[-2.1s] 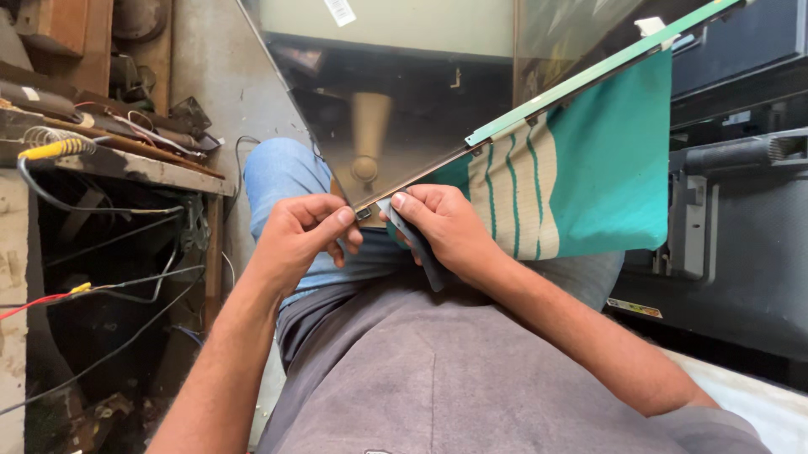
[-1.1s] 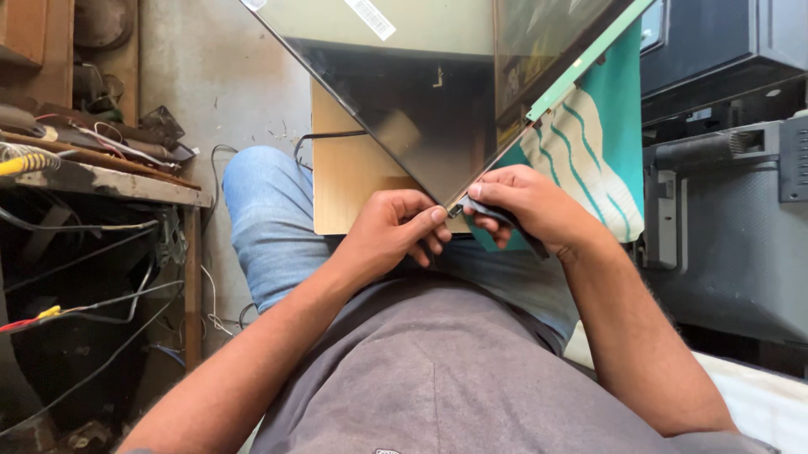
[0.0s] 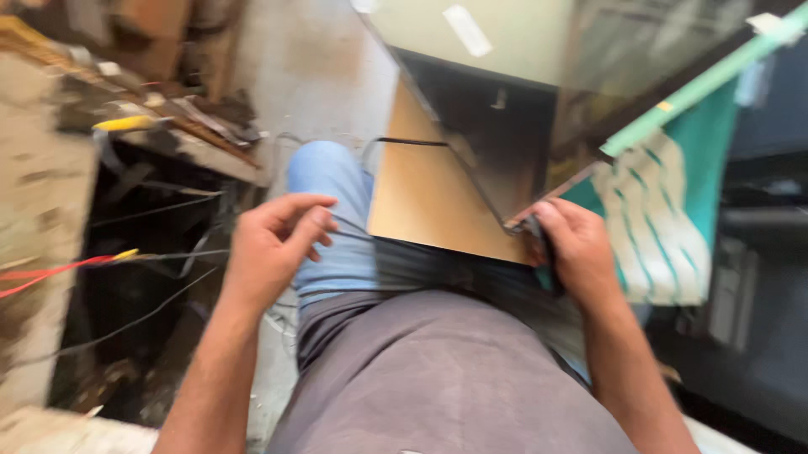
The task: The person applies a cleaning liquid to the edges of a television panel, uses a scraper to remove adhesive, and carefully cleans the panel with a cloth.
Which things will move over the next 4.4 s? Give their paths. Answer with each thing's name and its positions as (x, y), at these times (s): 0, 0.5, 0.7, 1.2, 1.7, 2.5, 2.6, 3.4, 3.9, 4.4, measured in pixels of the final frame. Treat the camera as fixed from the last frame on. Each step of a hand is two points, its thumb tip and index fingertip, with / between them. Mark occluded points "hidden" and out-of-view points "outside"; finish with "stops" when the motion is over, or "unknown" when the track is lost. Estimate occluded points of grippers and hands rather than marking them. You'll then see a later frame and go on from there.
glossy television panel: (543, 76) (526, 76) (534, 104) (540, 110) stops
small blue spray bottle: hidden outside (66, 172) (439, 238) (476, 247) (468, 262) (470, 259) (468, 264) (462, 247) (473, 242)
left hand: (324, 212)/(335, 203) outside (115, 97)/(22, 46) (445, 250)/(463, 192) (487, 257)/(515, 208) (491, 250)/(506, 211) (491, 251)/(505, 207) (491, 280)/(496, 205) (477, 259)/(492, 207) (491, 257)/(504, 206)
right hand: (547, 208)/(528, 227) (539, 205)/(523, 210) (560, 211)/(523, 210) (594, 213)/(553, 218) (574, 208)/(546, 217) (595, 204)/(558, 213) (598, 205)/(560, 212) stops

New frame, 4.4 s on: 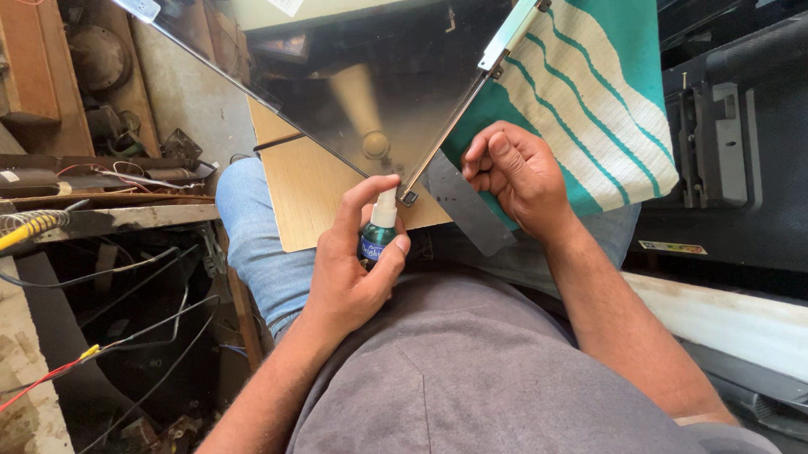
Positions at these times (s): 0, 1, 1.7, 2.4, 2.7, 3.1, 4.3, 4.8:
small blue spray bottle: (377, 233) (370, 231) (364, 230) (335, 226) (109, 207) hidden hidden outside
left hand: (401, 242)/(390, 184) (397, 237)/(384, 180) (391, 230)/(378, 176) (353, 233)/(316, 170) (131, 232)/(2, 227) outside outside outside
right hand: (503, 137)/(475, 156) (504, 136)/(475, 155) (504, 138)/(476, 157) (512, 140)/(484, 158) (574, 167)/(559, 167) (396, 256)/(383, 158) (412, 253)/(396, 171) (407, 218)/(425, 143)

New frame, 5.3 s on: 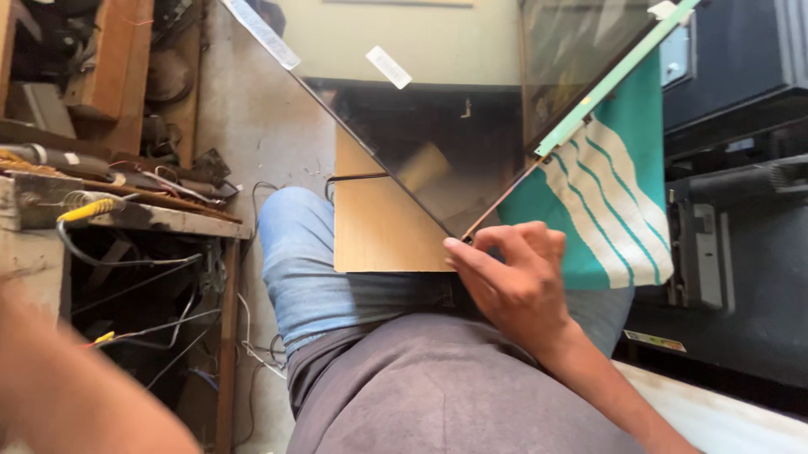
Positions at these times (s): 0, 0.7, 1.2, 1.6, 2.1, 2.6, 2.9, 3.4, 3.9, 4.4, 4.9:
glossy television panel: (461, 86) (460, 63) (491, 84) (514, 100) (514, 107) (512, 108) (515, 60) (522, 37) (518, 48) (513, 41) (513, 35)
left hand: (55, 97)/(17, 72) outside/(255, 26) (364, 175)/(313, 126) (374, 195)/(356, 153) (377, 201)/(378, 174) (374, 200)/(377, 176) (363, 207)/(362, 181) (392, 233)/(392, 217) (410, 239)/(407, 225) stops
right hand: (456, 256)/(450, 245) (512, 256)/(496, 234) (632, 223)/(635, 211) (600, 223)/(601, 213) (595, 221)/(597, 207) (592, 221)/(591, 206) (592, 222)/(592, 210) (612, 204)/(620, 200) (619, 206)/(622, 206) (618, 211)/(626, 209) (615, 211)/(616, 212)

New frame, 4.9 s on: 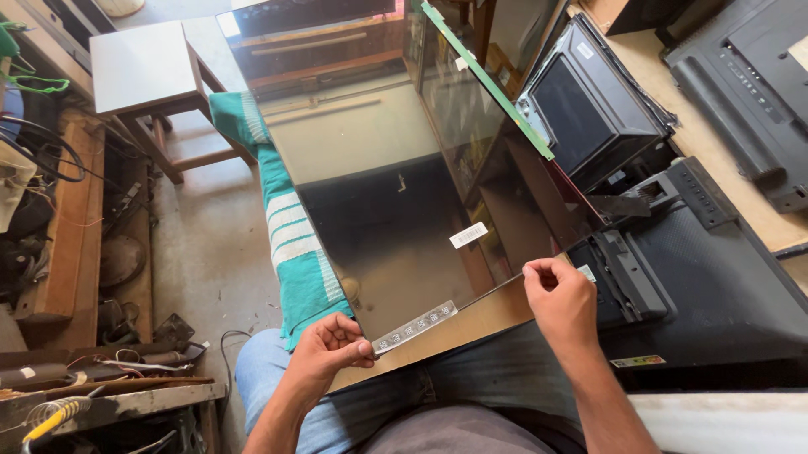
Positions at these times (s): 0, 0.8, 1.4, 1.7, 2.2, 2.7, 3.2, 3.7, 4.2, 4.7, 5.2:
glossy television panel: (391, 158) (402, 155) (409, 175) (411, 183) (426, 199) (423, 207) (426, 210) (431, 210) (413, 200) stops
left hand: (364, 343)/(360, 333) (358, 341)/(355, 331) (354, 342)/(352, 330) (355, 344)/(353, 332) (388, 359)/(372, 351) (456, 311)/(447, 311) (416, 311)/(409, 311) (403, 330)/(398, 319) (327, 319)/(334, 297) (332, 324)/(349, 311) (331, 323)/(346, 305)
right hand: (529, 266)/(531, 265) (535, 266)/(538, 265) (540, 268)/(541, 259) (539, 268)/(540, 258) (536, 275)/(539, 268) (534, 289)/(536, 282) (538, 288)/(541, 280) (538, 277)/(542, 268) (523, 268)/(525, 262) (518, 275)/(521, 263) (528, 274)/(532, 265)

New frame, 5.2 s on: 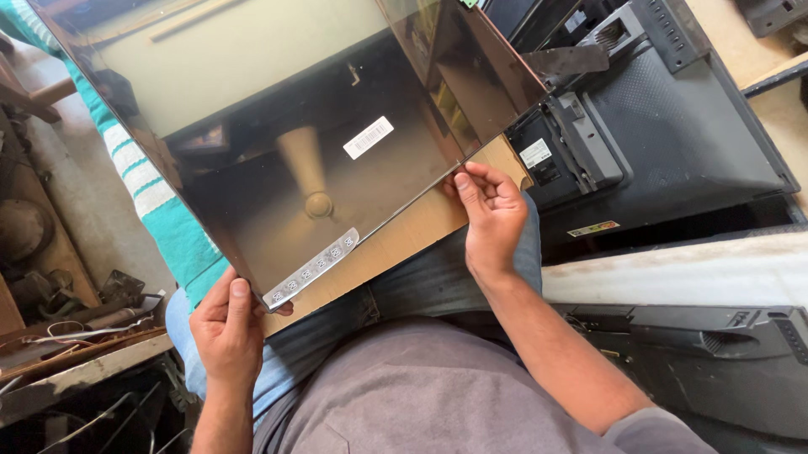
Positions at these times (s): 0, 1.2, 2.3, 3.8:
glossy television panel: (297, 113) (310, 107) (315, 130) (314, 128)
left hand: (241, 283)/(260, 257) (259, 289)/(259, 246) (274, 303)/(258, 246) (287, 307)/(261, 242)

